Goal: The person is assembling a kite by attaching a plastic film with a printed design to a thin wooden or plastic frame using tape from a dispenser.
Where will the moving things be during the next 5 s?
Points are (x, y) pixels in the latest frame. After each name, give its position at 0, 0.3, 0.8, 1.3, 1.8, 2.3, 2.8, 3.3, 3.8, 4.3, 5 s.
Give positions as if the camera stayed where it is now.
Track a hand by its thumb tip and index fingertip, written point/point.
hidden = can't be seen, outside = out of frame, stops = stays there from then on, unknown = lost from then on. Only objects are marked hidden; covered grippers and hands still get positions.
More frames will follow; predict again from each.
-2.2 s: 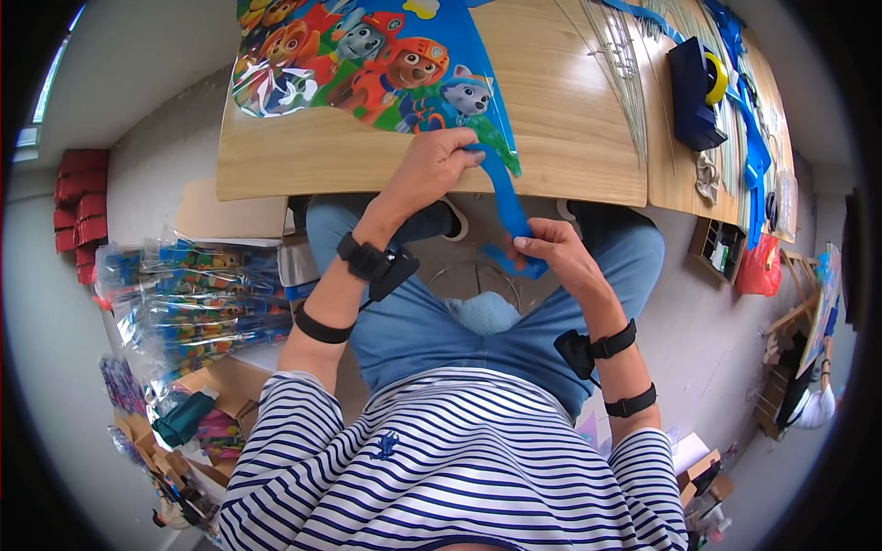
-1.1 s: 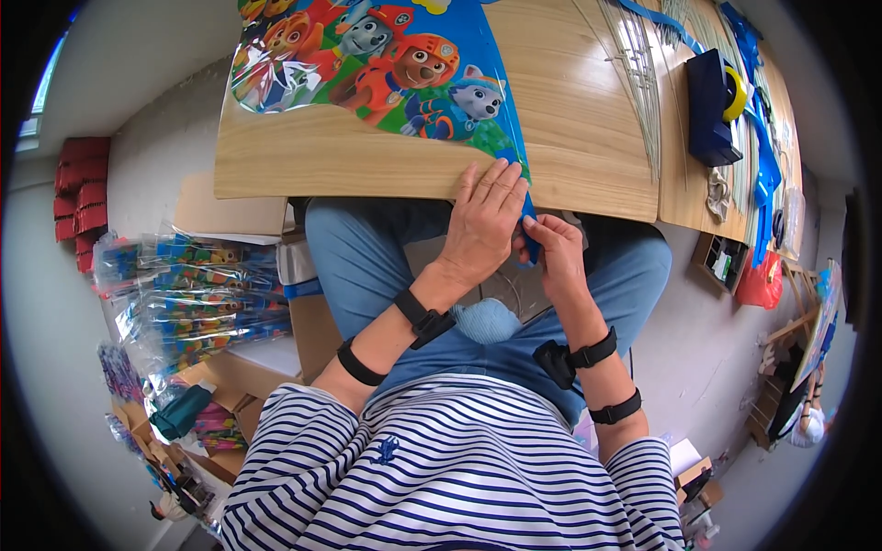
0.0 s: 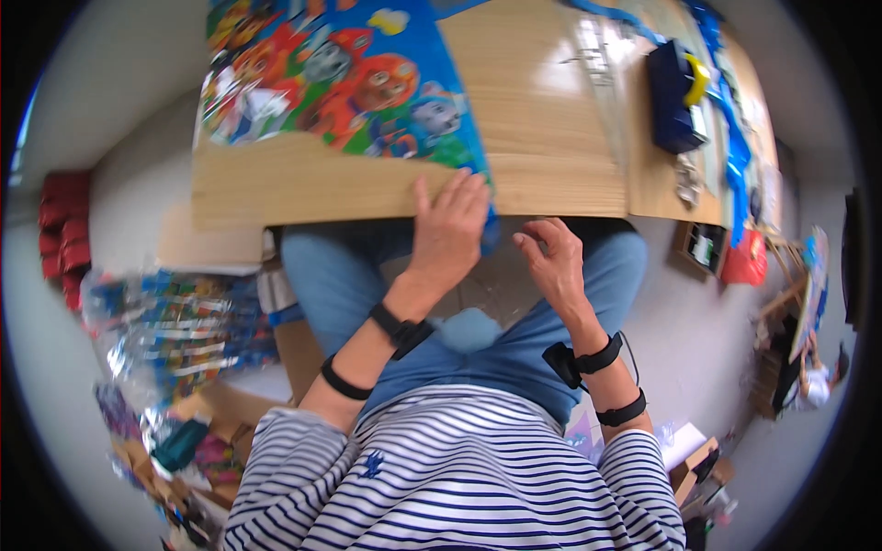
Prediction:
blue ribbon strip: (491, 227) (473, 218) (471, 217) (469, 217) (467, 215) (467, 213) (480, 211) (467, 179) stops
piece of clear tape: hidden hidden hidden hidden (674, 134) (674, 137) (577, 111) (430, 118) stops
left hand: (476, 220)/(484, 189) (459, 225)/(469, 194) unknown
right hand: (520, 235)/(531, 230) (694, 141)/(697, 141) (691, 128)/(686, 129) (679, 156)/(673, 158) (676, 144)/(674, 140) (669, 140)/(668, 138) (581, 118)/(582, 115) (463, 136)/(460, 139) (470, 142)/(471, 141) (468, 147)/(469, 148) (465, 149)/(466, 150)

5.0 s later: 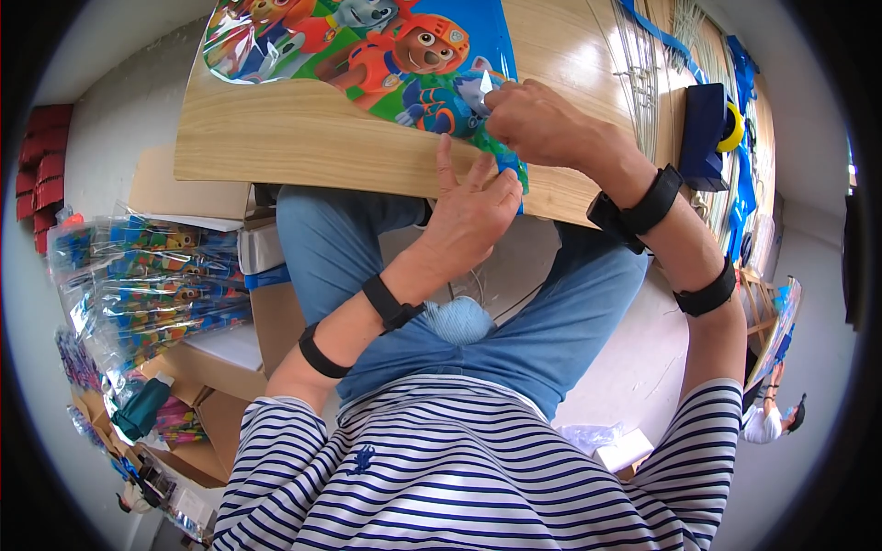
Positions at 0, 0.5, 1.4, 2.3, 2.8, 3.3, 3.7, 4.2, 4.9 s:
blue ribbon strip: (510, 165) (510, 166) (512, 170) (514, 182) (514, 179) (515, 176) (515, 199) stops
right hand: (516, 136)/(516, 138) (525, 132)/(526, 131) (530, 128)/(524, 130) (517, 136)/(519, 137) (527, 132)/(522, 132) (516, 140)/(514, 141) (511, 145)/(509, 144) (508, 127)/(507, 114) (502, 126)/(523, 127)

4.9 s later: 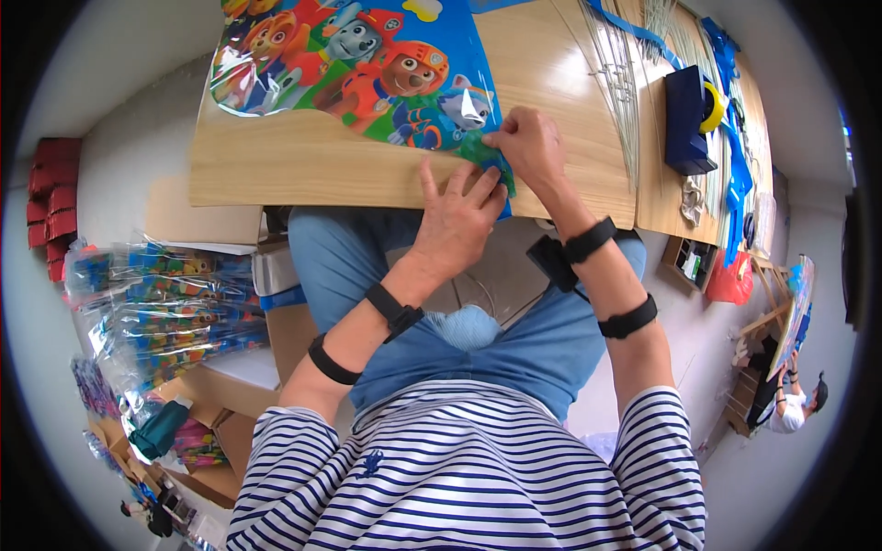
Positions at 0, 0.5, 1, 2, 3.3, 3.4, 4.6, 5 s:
cartoon-printed plastic kite: (361, 48) (327, 40) (399, 48) (468, 48) (458, 22) stops
blue ribbon strip: (503, 204) (506, 200) (602, 203) (576, 147) stops
blue ribbon strip: hidden hidden hidden hidden (410, 234) (411, 237) (444, 252) (468, 260)
left hand: (486, 217)/(501, 192) (490, 236)/(502, 191) (318, 112)/(292, 88) (416, 48)/(409, 17) (392, 237)/(398, 234) (387, 235)/(403, 233) (456, 251)/(437, 223) (449, 237)/(446, 208)
right hand: (488, 139)/(509, 137) (504, 145)/(510, 143) (618, 143)/(619, 143) (509, 123)/(534, 97) (404, 202)/(391, 204) (405, 225)/(391, 224) (445, 284)/(448, 287) (462, 268)/(453, 303)

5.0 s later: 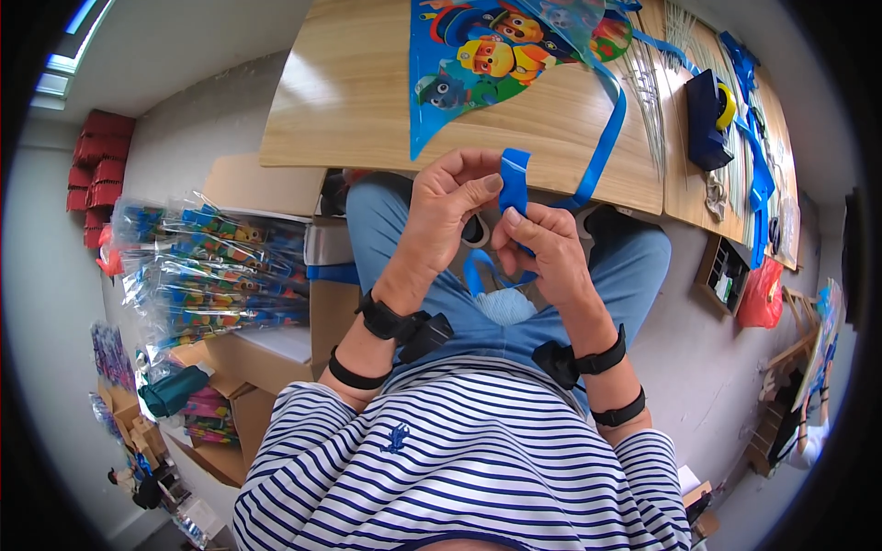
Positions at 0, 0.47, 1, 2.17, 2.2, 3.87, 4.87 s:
blue ribbon strip: (514, 200) (499, 207) (524, 195) (726, 247) (728, 247) (398, 196) (432, 172)
blue ribbon strip: hidden hidden hidden hidden hidden outside (609, 8)
left hand: (499, 177)/(497, 159) (505, 187)/(489, 161) (493, 159)/(484, 146) (724, 186)/(726, 179) (731, 184)/(733, 176) (350, 132)/(347, 123) (444, 156)/(433, 139)
right hand: (509, 204)/(500, 240) (492, 221)/(499, 233) (524, 202)/(520, 223) (733, 266)/(722, 279) (735, 265)/(723, 277) outside (427, 202)/(424, 203)

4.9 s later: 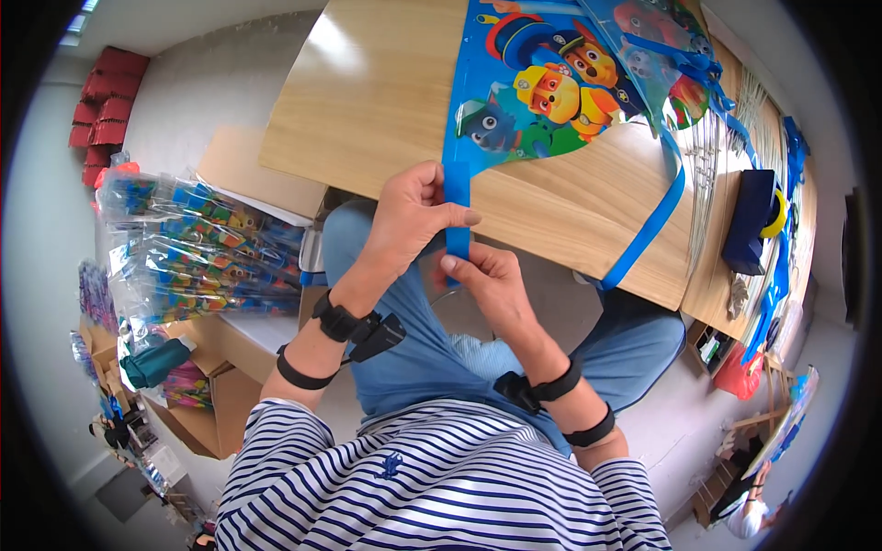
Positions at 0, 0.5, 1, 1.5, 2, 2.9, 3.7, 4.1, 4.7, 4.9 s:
blue ribbon strip: (458, 227) (464, 235) (462, 244) (462, 246) (466, 233) (463, 208) (445, 210) (444, 211) (444, 212) (466, 214)
piece of clear tape: hidden hidden hidden hidden hidden hidden hidden hidden (732, 251) (735, 273)
left hand: (475, 214)/(467, 187) (459, 227)/(470, 198) (457, 228)/(468, 198) (458, 230)/(469, 200) (463, 233)/(474, 200) (467, 237)/(469, 196) (442, 224)/(448, 186) stops
right hand: (445, 262)/(441, 255) (454, 238)/(444, 252) (451, 242)/(442, 256) (453, 245)/(442, 261) (477, 184)/(486, 176) (555, 156)/(560, 150) (761, 248)/(756, 249) (739, 270)/(732, 267) (732, 252)/(731, 256) (720, 245)/(722, 248)

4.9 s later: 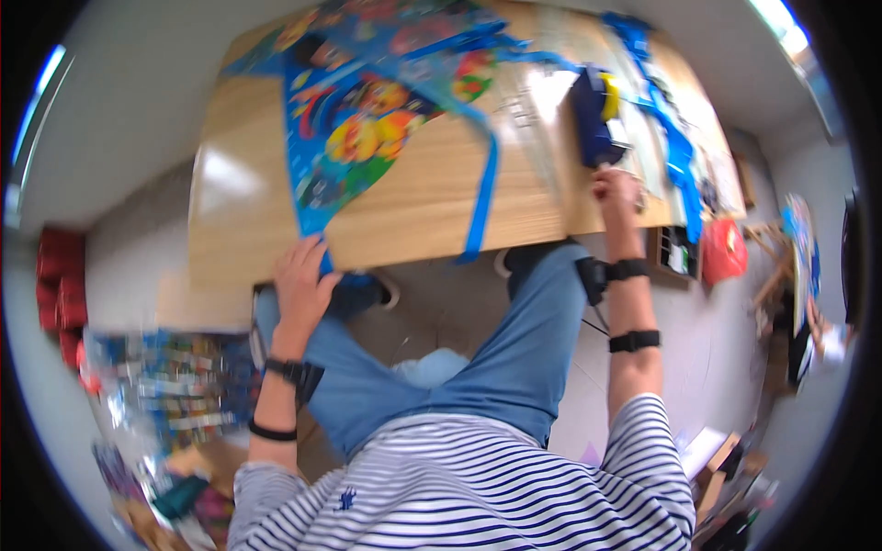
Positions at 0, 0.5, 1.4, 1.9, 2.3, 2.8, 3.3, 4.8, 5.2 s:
cartoon-printed plastic kite: (375, 103) (375, 103) (375, 103) (375, 103) (375, 103) (375, 103) (357, 107) (339, 138) (345, 144)
blue ribbon strip: (487, 190) (487, 190) (487, 190) (487, 190) (487, 190) (487, 190) (487, 190) (530, 93) (517, 72)
blue ribbon strip: (331, 270) (292, 256) (281, 253) (284, 254) (281, 257) (284, 255) (287, 254) (213, 251) (213, 251)
piece of clear tape: (605, 168) (328, 201) (299, 223) (301, 225) (310, 229) (314, 231) hidden hidden hidden
left hand: (320, 288)/(307, 257) (339, 286)/(321, 254) (333, 280)/(322, 257) (344, 286)/(323, 255) (345, 286)/(322, 253) (346, 288)/(324, 252) (334, 281)/(315, 254) (340, 218)/(320, 178) (344, 235)/(334, 187)
right hand: (574, 158)/(578, 159) (339, 205)/(341, 199) (317, 229)/(317, 229) (317, 227)/(318, 228) (323, 233)/(324, 219) (320, 233)/(331, 218) (361, 185)/(368, 172) (541, 6)/(548, 13) (424, 172)/(422, 143)

